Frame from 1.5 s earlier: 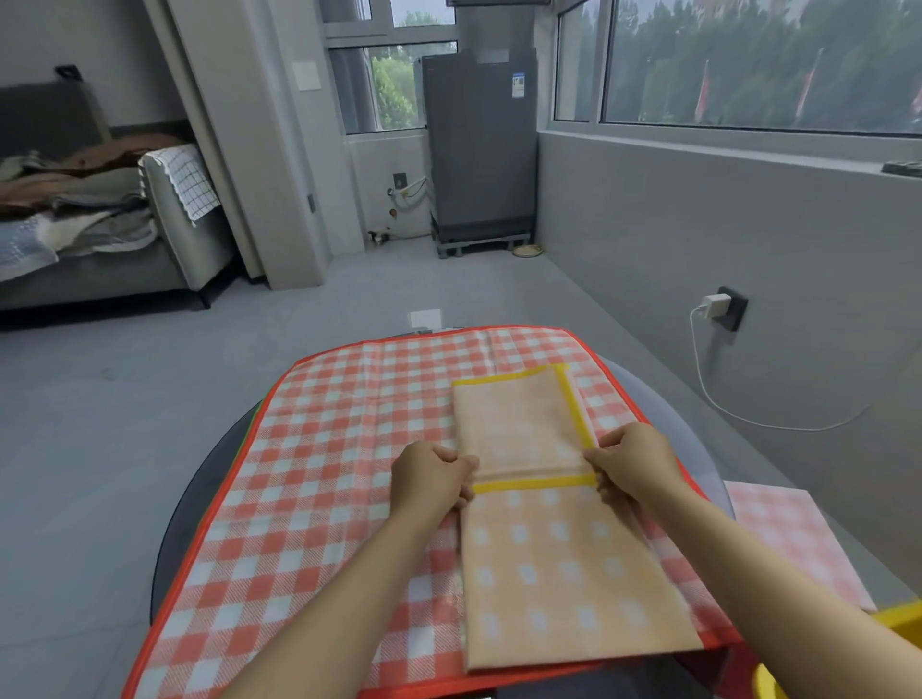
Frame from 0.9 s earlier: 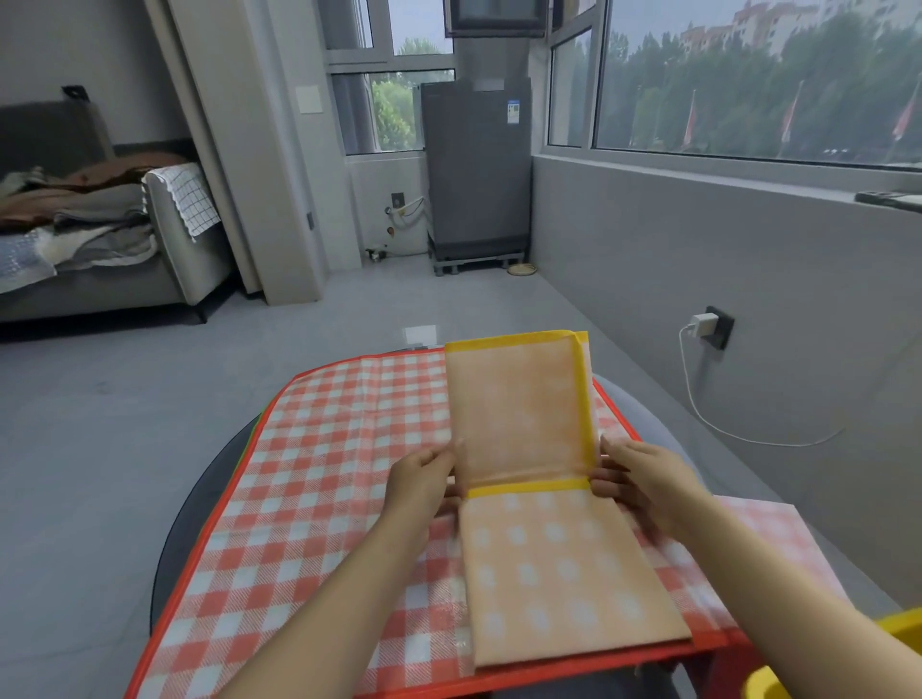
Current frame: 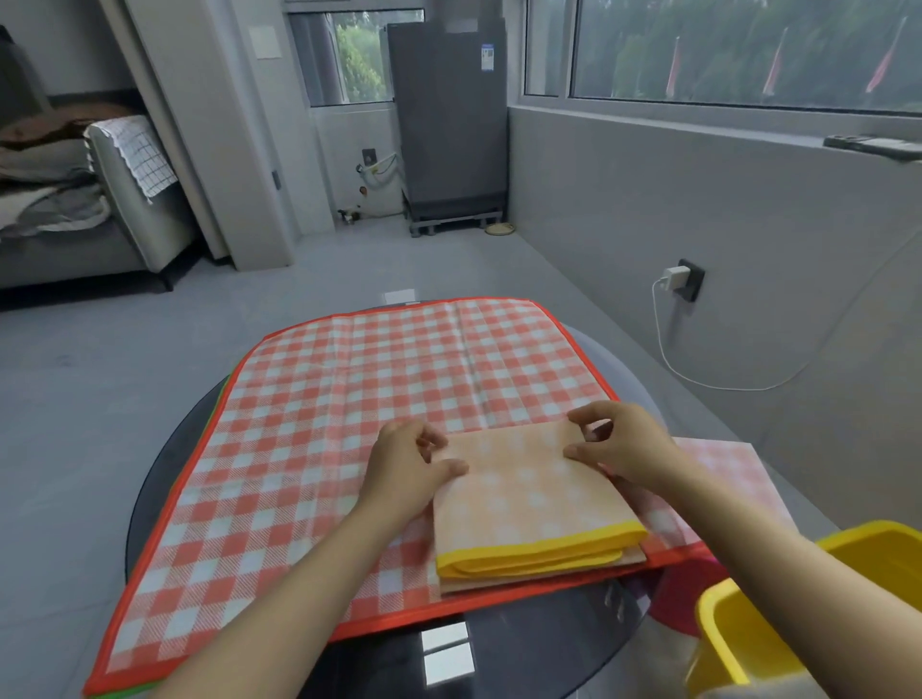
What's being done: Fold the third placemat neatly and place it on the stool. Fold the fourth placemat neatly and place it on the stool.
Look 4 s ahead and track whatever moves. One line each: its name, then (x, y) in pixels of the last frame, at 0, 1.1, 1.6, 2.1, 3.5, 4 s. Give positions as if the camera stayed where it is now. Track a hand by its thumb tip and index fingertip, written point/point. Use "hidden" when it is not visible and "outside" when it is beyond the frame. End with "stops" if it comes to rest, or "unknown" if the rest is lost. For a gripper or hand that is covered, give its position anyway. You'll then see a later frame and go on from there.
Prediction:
orange checkered placemat with yellow trim: (530, 497) (655, 393) (842, 375) (765, 443) (707, 486) (737, 477)
left hand: (467, 461)/(446, 445) (592, 309)/(578, 333) (762, 339)/(759, 357) (715, 448)/(698, 424) (671, 496)/(657, 480) (750, 454)/(733, 429)
right hand: (564, 447)/(570, 416) (785, 317)/(750, 351) outside/(921, 375) (834, 462)/(832, 443) (759, 522)/(753, 504) (808, 440)/(792, 432)

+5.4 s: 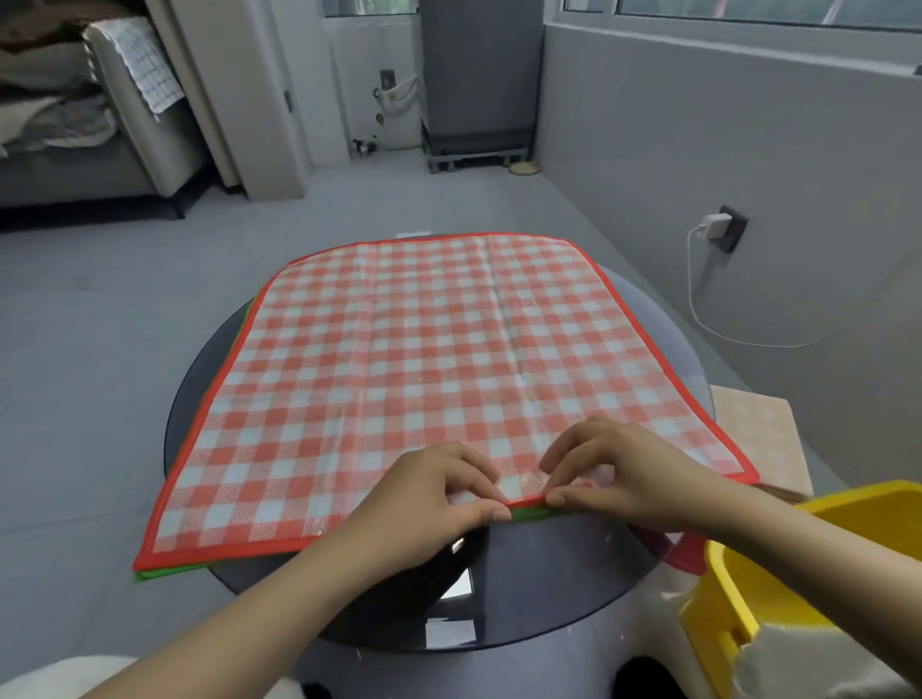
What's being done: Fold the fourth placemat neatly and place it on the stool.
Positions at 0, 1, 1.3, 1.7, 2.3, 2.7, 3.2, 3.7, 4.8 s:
red checkered placemat with red trim: (432, 368) (459, 365) (463, 363) (459, 366) (454, 368) (447, 357) (465, 363) (464, 364) (469, 428)
left hand: (512, 506)/(514, 500) (427, 311)/(425, 316) (428, 309)/(431, 291) (468, 384)/(467, 344) (466, 388)/(465, 344) (467, 388)/(463, 345) (383, 387)/(389, 348) (335, 381)/(336, 355) (408, 264)/(409, 271)
right hand: (539, 496)/(532, 489) (528, 299)/(525, 301) (516, 301)/(513, 305) (506, 321)/(508, 319) (527, 375)/(530, 333) (568, 358)/(579, 323) (469, 373)/(468, 336) (464, 363)/(464, 337) (476, 261)/(480, 264)

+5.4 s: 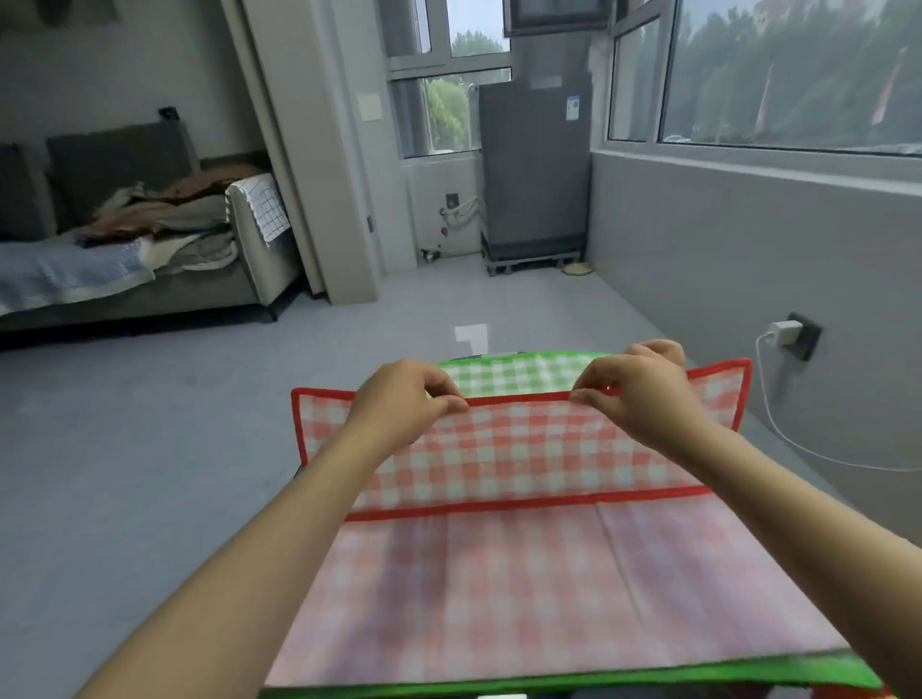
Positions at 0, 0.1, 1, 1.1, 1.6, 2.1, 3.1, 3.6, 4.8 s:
red checkered placemat with red trim: (526, 512) (524, 529) (532, 577) (527, 579) (528, 575) (543, 579) (525, 576) (523, 572) (525, 567)
left hand: (471, 398)/(467, 403) (471, 430)/(469, 435) (485, 656)/(478, 654) (486, 673)/(477, 660) (515, 648)/(499, 634) (533, 531)/(518, 475) (535, 533)/(526, 480) (502, 523)/(501, 477) (343, 528)/(326, 510)
right hand: (565, 384)/(572, 387) (575, 418)/(585, 420) (607, 654)/(619, 658) (606, 666)/(622, 665) (611, 678)/(626, 666) (603, 667)/(622, 654) (650, 513)/(657, 465) (521, 529)/(519, 479) (419, 616)/(429, 515)

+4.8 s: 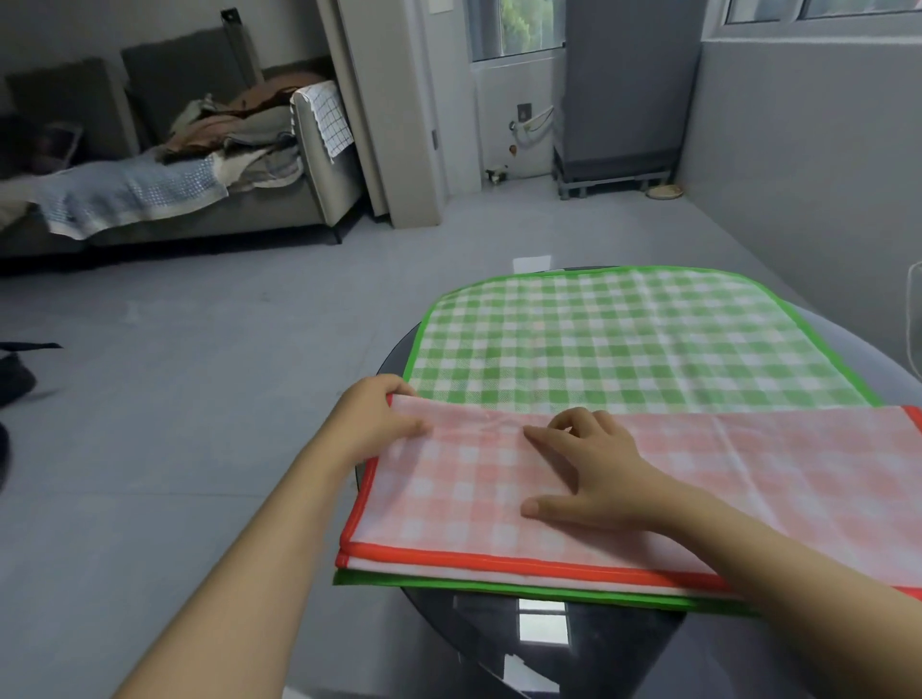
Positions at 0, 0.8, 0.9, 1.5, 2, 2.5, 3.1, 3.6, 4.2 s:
red checkered placemat with red trim: (634, 483) (652, 491) (676, 479) (785, 492) (785, 496) (760, 493) (755, 466) (756, 457) (764, 470)
left hand: (431, 426)/(413, 407) (450, 339)/(452, 355) (486, 326)/(484, 345) (693, 397)/(661, 394) (719, 430)/(683, 424) (655, 439)/(656, 420) (696, 477)/(678, 434) (704, 489)/(687, 426) (714, 477)/(687, 427)
right hand: (523, 515)/(520, 422) (532, 553)/(531, 438) (545, 487)/(551, 425) (722, 453)/(715, 456) (713, 519)/(742, 476) (737, 505)/(746, 483) (793, 442)/(772, 416) (766, 491)/(724, 434) (865, 530)/(810, 443)

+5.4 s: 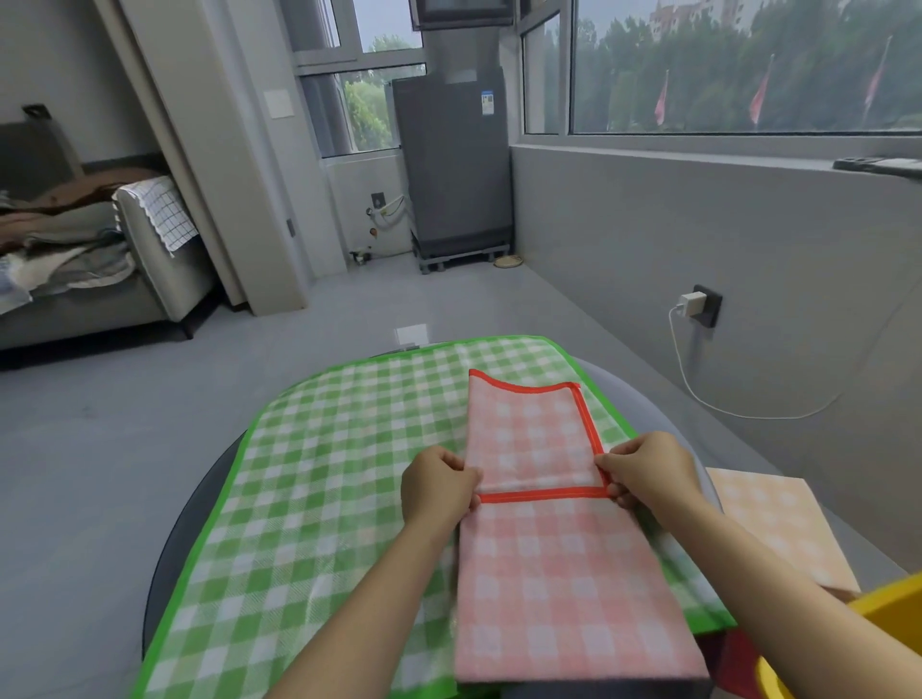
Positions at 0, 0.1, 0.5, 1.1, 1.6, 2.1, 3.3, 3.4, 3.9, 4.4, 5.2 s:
red checkered placemat with red trim: (550, 516) (549, 513) (546, 504) (560, 543) (563, 567) (559, 576) (561, 573) (560, 567) (663, 486) outside (776, 486)
left hand: (474, 468)/(467, 472) (476, 461)/(469, 466) (467, 445)/(465, 456) (448, 450)/(467, 478) (501, 496)/(494, 480) (555, 564)/(535, 487) (485, 525)/(474, 516) (481, 513)/(470, 505) (567, 371)/(554, 410) (815, 366)/(817, 367) (723, 489)/(716, 471)
right hand: (604, 461)/(604, 477) (601, 457)/(604, 478) (598, 451)/(609, 459) (613, 449)/(606, 475) (591, 493)/(588, 484) (576, 558)/(574, 479) (622, 522)/(634, 520) (626, 515)/(638, 507) (779, 391)/(749, 412) outside (850, 527)/(839, 502)

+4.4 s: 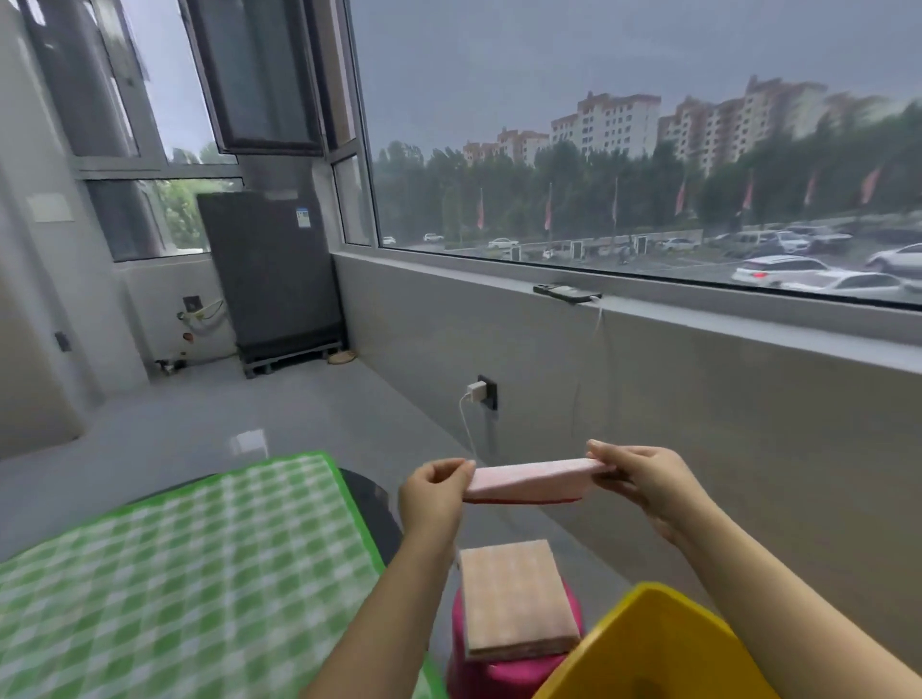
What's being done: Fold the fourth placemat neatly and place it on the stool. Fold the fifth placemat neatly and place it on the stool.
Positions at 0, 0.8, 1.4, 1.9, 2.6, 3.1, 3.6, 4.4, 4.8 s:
red checkered placemat with red trim: (530, 480) (515, 554) (514, 590) stops
green checkered placemat with green trim: (194, 584) (194, 584) (194, 584) (194, 584) (194, 584) (194, 584) (194, 584) (213, 635) (224, 622)
left hand: (471, 465)/(469, 467) (475, 570)/(472, 553) (470, 613)/(473, 602) (478, 613)/(472, 600) (508, 578)/(500, 561) (404, 531)/(417, 518) outside outside outside
right hand: (588, 446)/(587, 457) (564, 577)/(557, 556) (562, 609)/(555, 595) (558, 608)/(556, 588) (556, 566)/(550, 551) (451, 526)/(438, 516) outside outside outside

